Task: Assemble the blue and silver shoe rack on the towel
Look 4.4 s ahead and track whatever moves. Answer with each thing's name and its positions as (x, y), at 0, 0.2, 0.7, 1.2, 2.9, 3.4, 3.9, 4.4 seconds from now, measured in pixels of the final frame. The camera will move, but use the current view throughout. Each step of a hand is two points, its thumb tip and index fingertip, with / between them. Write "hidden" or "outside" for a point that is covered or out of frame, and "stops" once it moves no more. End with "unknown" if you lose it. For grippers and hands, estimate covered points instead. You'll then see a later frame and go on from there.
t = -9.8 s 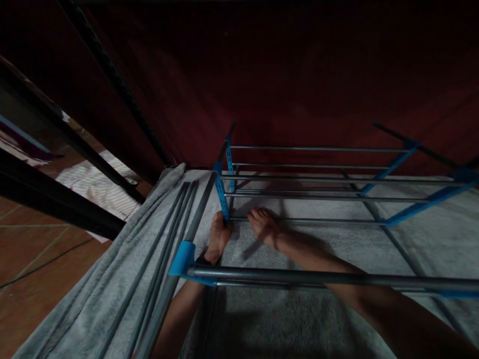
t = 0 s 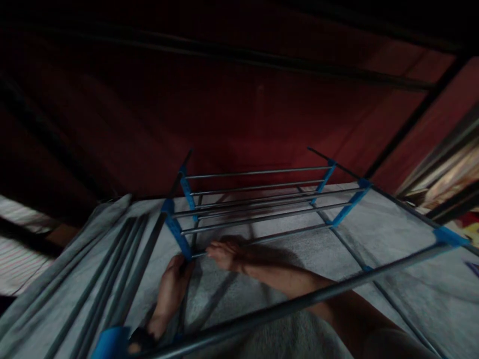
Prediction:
blue and silver shoe rack: (273, 229) (278, 223) (283, 230) (290, 247) (286, 253) (283, 244) (282, 246) (283, 242)
left hand: (196, 262)/(192, 261) (196, 262)/(195, 260) (197, 263)/(194, 260) outside/(183, 339) (186, 347)/(183, 329) (185, 333)/(184, 324) (190, 334)/(189, 324) (185, 337)/(184, 324)

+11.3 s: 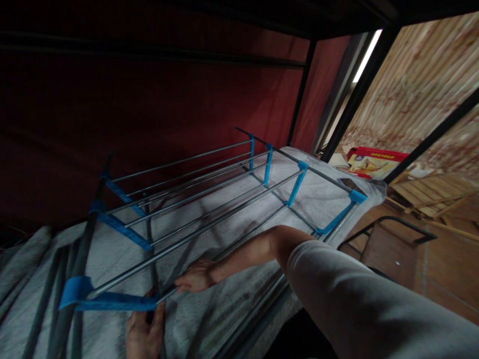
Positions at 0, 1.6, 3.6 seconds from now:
blue and silver shoe rack: (228, 211) (233, 214) (238, 218)
right hand: (175, 295)/(184, 292) (184, 290)/(189, 287) (308, 230)/(288, 230)

